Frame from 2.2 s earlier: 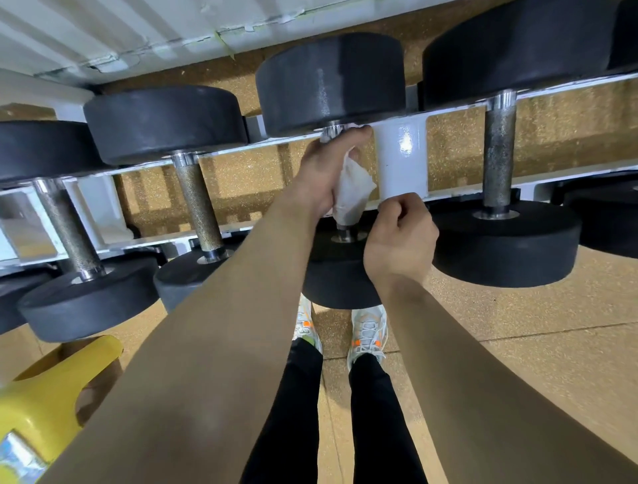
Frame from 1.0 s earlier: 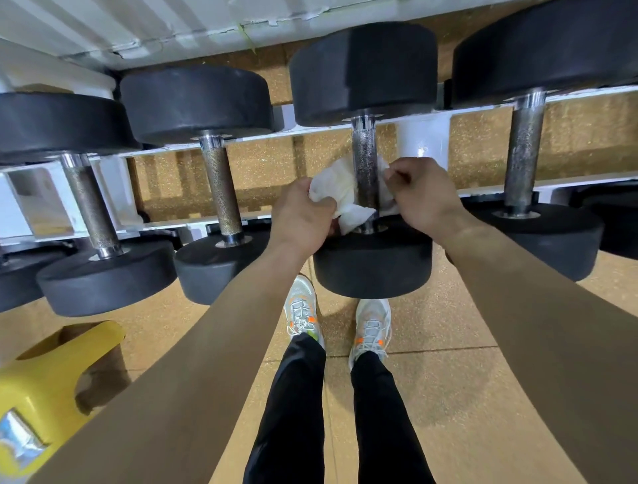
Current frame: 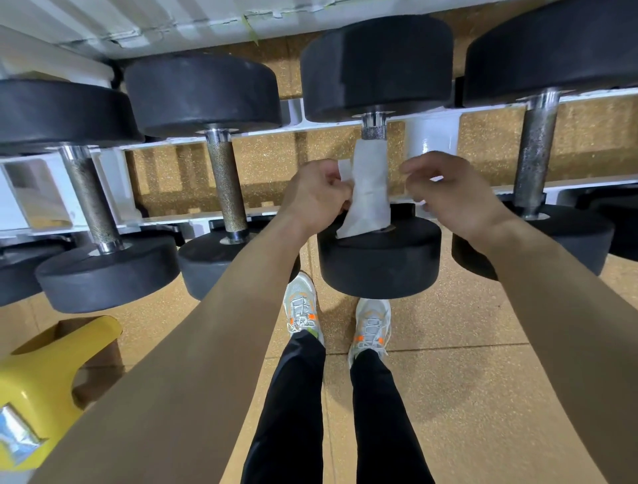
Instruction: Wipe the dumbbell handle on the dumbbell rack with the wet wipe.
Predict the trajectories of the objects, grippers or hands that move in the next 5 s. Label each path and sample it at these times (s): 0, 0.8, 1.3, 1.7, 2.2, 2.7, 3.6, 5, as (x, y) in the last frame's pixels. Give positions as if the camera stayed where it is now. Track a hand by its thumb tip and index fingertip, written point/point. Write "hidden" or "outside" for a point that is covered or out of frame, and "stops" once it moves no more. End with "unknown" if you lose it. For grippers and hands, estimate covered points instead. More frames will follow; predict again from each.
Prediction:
white wet wipe: (367, 192) (364, 188) (358, 173) (370, 198) (364, 171) (368, 179) (377, 190) (384, 191)
left hand: (347, 185)/(361, 181) (295, 182)/(307, 175) (323, 182)/(325, 173) (329, 172)/(343, 182) (313, 183)/(326, 181) (318, 184)/(330, 184) (364, 173)/(362, 188) (425, 176)/(397, 202)
right hand: (399, 180)/(392, 172) (330, 177)/(348, 182) (329, 140)/(335, 148) (341, 194)/(360, 198) (327, 141)/(342, 150) (348, 177)/(368, 178) (348, 203)/(371, 187) (438, 189)/(427, 183)

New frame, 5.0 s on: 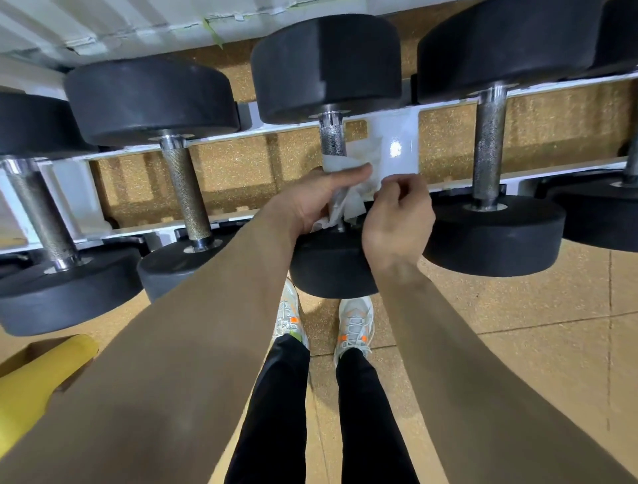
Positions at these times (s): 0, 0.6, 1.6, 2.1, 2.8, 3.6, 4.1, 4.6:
white wet wipe: (346, 190) (341, 171) (341, 157) (318, 174) (333, 186) (322, 189) (333, 178) (343, 191)
left hand: (383, 173)/(361, 200) (372, 137)/(365, 145) (367, 161)/(364, 165) (344, 199)/(329, 232) (319, 193)/(305, 211) (329, 208)/(309, 219) (355, 223)/(361, 209) (323, 169)/(336, 184)
right hand: (397, 185)/(385, 180) (402, 183)/(385, 189) (400, 181)/(380, 190) (383, 179)/(374, 180) (364, 202)/(359, 192) (345, 209)/(338, 201) (343, 178)/(349, 197) (372, 174)/(362, 182)

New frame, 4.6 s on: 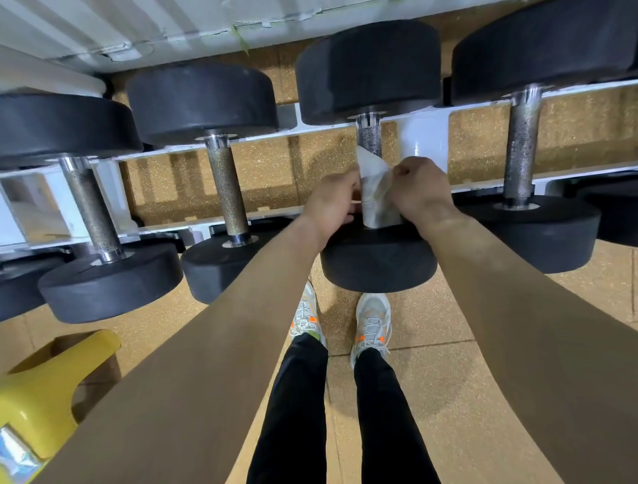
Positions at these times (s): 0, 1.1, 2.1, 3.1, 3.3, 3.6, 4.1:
white wet wipe: (376, 190) (416, 157) (373, 198) (368, 196) (365, 174) (382, 189) (495, 172)
left hand: (359, 168)/(370, 182) (354, 160)/(376, 161) (349, 203)/(345, 204) (335, 171)/(326, 172) (327, 146)/(318, 155) (362, 191)/(357, 201) (514, 110)/(466, 129)
right hand: (404, 173)/(394, 181) (470, 130)/(467, 132) (397, 207)/(386, 201) (396, 193)/(386, 192) (407, 164)/(398, 159) (402, 201)/(406, 199) (513, 154)/(493, 153)

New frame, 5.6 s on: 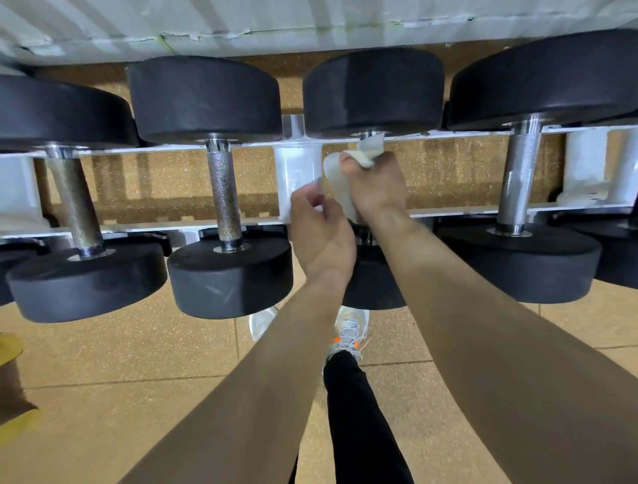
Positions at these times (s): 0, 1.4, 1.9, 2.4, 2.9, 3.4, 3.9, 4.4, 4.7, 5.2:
white wet wipe: (347, 175) (365, 184) (364, 189) (374, 195) (374, 195) (378, 203) (372, 186) (371, 202) (354, 208) (350, 178)
left hand: (323, 199)/(321, 190) (320, 194)/(327, 200) (321, 192)/(326, 197) (351, 201)/(349, 202) (361, 202)/(363, 204) (336, 210)/(342, 212) (335, 187)/(346, 189) (345, 218)/(337, 201) (320, 212)/(325, 202) (317, 207)/(318, 202)
right hand: (347, 153)/(358, 164) (344, 193)/(357, 192) (343, 209)/(339, 210) (397, 202)/(386, 204) (363, 198)/(383, 194) (384, 195)/(382, 211) (402, 201)/(388, 201) (409, 195)/(422, 175) (346, 214)/(357, 203) (332, 146)/(350, 148)

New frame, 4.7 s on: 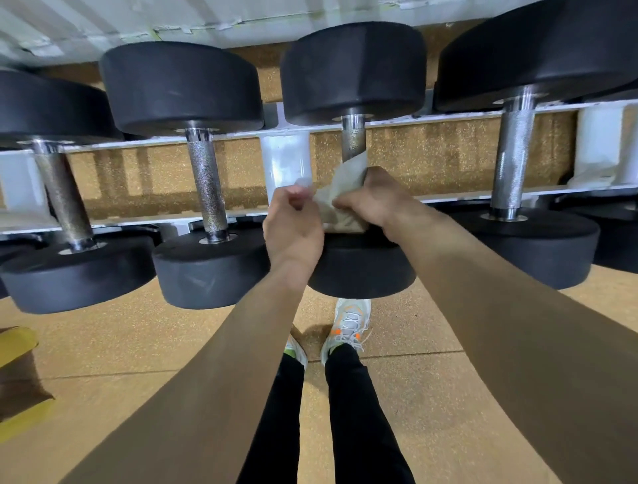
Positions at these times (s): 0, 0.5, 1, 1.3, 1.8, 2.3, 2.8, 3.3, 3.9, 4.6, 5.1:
white wet wipe: (341, 197) (335, 166) (348, 203) (336, 165) (344, 205) (349, 221) (382, 172) (391, 171) (376, 181) (356, 172) (346, 173)
left hand: (304, 200)/(309, 191) (301, 196)/(302, 190) (298, 186)/(298, 182) (297, 195)/(296, 189) (301, 175)/(303, 169) (341, 184)/(335, 185) (344, 147)/(355, 168) (365, 186)/(370, 187) (350, 161)/(344, 180) (303, 159)/(299, 154) (308, 188)/(309, 183)
right hand: (332, 203)/(344, 191) (314, 133)/(336, 135) (319, 202)/(337, 198) (325, 129)/(336, 128) (330, 178)/(342, 179) (328, 207)/(342, 208) (404, 157)/(393, 143) (401, 161)/(405, 157) (415, 148)/(403, 149) (403, 141)/(419, 134) (321, 132)/(337, 137)

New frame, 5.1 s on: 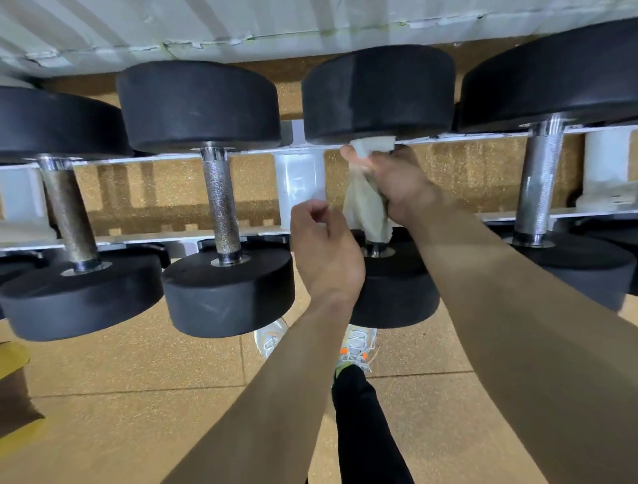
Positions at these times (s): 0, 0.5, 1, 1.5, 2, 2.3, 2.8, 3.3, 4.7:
white wet wipe: (366, 195) (372, 212) (368, 194) (383, 207) (366, 205) (378, 200) (390, 192) (381, 192) (397, 215)
left hand: (327, 209)/(329, 206) (332, 207)/(330, 205) (330, 207)/(331, 208) (355, 211)/(362, 203) (349, 177)/(343, 176) (359, 180)/(339, 177) (412, 139)/(386, 162) (420, 176)/(397, 186) (404, 245)/(399, 235)
right hand: (341, 152)/(357, 158) (338, 187)/(359, 188) (338, 162)/(356, 161) (355, 198)/(368, 201) (409, 164)/(386, 162) (434, 187)/(414, 175) (447, 207)/(422, 217) (455, 203)/(426, 216) (440, 202)/(415, 198)

